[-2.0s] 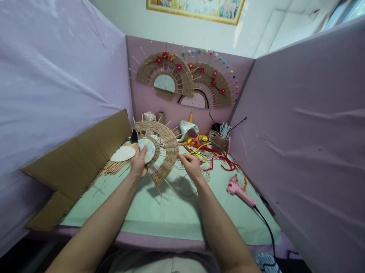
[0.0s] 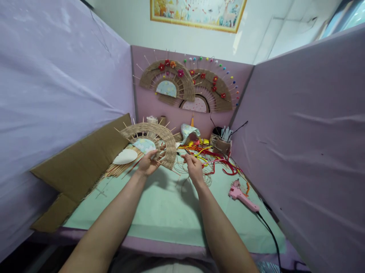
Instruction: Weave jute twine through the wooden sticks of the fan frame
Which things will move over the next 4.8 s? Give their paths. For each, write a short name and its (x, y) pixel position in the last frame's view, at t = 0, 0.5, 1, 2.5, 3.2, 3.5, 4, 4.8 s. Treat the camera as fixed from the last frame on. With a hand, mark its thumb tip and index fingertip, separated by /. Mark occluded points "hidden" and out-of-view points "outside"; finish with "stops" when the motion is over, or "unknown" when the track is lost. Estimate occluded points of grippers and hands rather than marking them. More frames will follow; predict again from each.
woven jute fan frame: (150, 140) (146, 140) (145, 137) (146, 138) (155, 144) (154, 145) (156, 146) (161, 151)
loose jute twine: (186, 182) (186, 182) (187, 180) (200, 176) (203, 177) stops
left hand: (158, 150)/(163, 145) (155, 151)/(160, 145) (156, 151)/(161, 145) (158, 147)/(160, 141) (158, 153)/(161, 150) (157, 155)/(161, 150) (157, 158)/(163, 153) (156, 159)/(164, 153)
right hand: (188, 154)/(181, 156) (186, 155)/(182, 158) (183, 157)/(180, 159) (179, 161)/(176, 161) (176, 163)/(177, 166) stops

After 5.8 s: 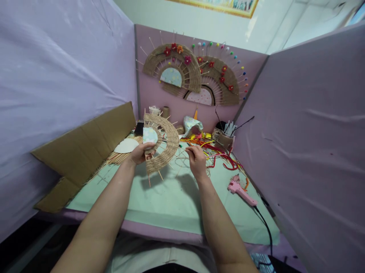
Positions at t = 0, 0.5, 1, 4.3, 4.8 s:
woven jute fan frame: (160, 142) (160, 143) (161, 144) hidden (173, 144)
loose jute twine: (184, 160) (186, 160) (185, 162) (197, 168) (190, 165)
right hand: (188, 150)/(185, 151) (188, 149)/(188, 151) (185, 150)/(187, 155) (200, 145)/(196, 143) (206, 143)/(201, 144)

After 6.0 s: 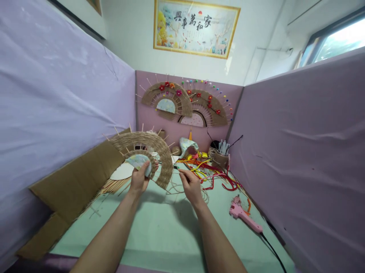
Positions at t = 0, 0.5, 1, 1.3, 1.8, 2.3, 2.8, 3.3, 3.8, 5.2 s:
woven jute fan frame: (144, 153) (142, 149) (143, 154) (147, 158) (152, 161) (148, 161) (145, 159) (146, 159) (145, 160) (153, 162)
loose jute twine: (197, 193) (194, 194) (201, 193) (198, 196) (192, 197) (199, 199) (203, 199) stops
left hand: (150, 161)/(147, 159) (144, 154)/(144, 151) (145, 160)/(146, 157) (148, 162)/(148, 159) (152, 164)/(153, 161) (149, 164)/(148, 161) (148, 163)/(148, 160) (148, 163)/(149, 161) (147, 163)/(148, 160) (153, 165)/(154, 162)
right hand: (181, 174)/(178, 170) (195, 169)/(191, 172) (214, 169)/(210, 177) (193, 171)/(192, 173) (180, 170)/(175, 172) (178, 175)/(175, 173) (177, 185)/(175, 185) (174, 189)/(170, 189) (171, 190)/(170, 197) (176, 185)/(174, 189)

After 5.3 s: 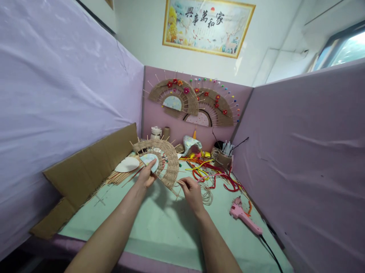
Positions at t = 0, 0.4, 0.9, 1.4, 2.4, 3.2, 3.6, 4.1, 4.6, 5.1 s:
woven jute fan frame: (157, 157) (158, 157) (162, 161) (163, 163) (164, 168) (167, 170) (167, 171) (168, 171) (168, 171) (160, 176)
loose jute twine: (205, 195) (205, 195) (188, 192) stops
left hand: (157, 160)/(159, 157) (159, 161)/(160, 158) (161, 163)/(163, 161) (161, 163)/(163, 161) (161, 164)/(163, 164) (162, 168)/(165, 167) (163, 168)/(165, 167) (163, 168)/(166, 167) (163, 168)/(165, 168) (156, 173)/(159, 171)
right hand: (180, 180)/(178, 184) (186, 178)/(185, 181) (188, 177)/(186, 180) (186, 178)/(184, 182) (192, 176)/(191, 177) (194, 175)/(193, 177) (192, 175)/(191, 178) (191, 176)/(190, 180) (194, 175)/(191, 176) (191, 177)/(191, 180)

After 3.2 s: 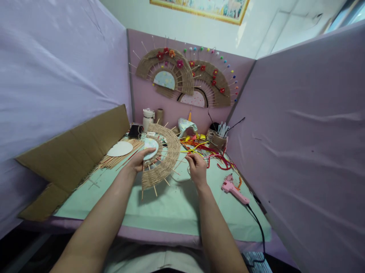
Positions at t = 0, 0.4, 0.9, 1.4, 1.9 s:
woven jute fan frame: (160, 153) (160, 153) (161, 153) (161, 153) (153, 159)
left hand: (155, 151)/(158, 150) (155, 151)/(158, 150) (156, 151)/(159, 150) (156, 151)/(158, 150) (149, 156)/(152, 154)

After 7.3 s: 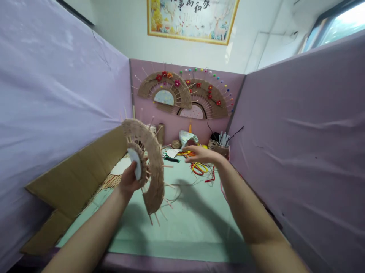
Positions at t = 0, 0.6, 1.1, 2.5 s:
woven jute fan frame: (145, 164) (162, 173) (161, 173) (152, 180)
left hand: (135, 159)/(148, 155) (155, 167)/(164, 165) (155, 168)/(163, 166) (149, 172)/(157, 169)
right hand: (186, 163)/(182, 153) (167, 177)/(163, 175) (176, 169)/(179, 167) (186, 171)/(187, 173)

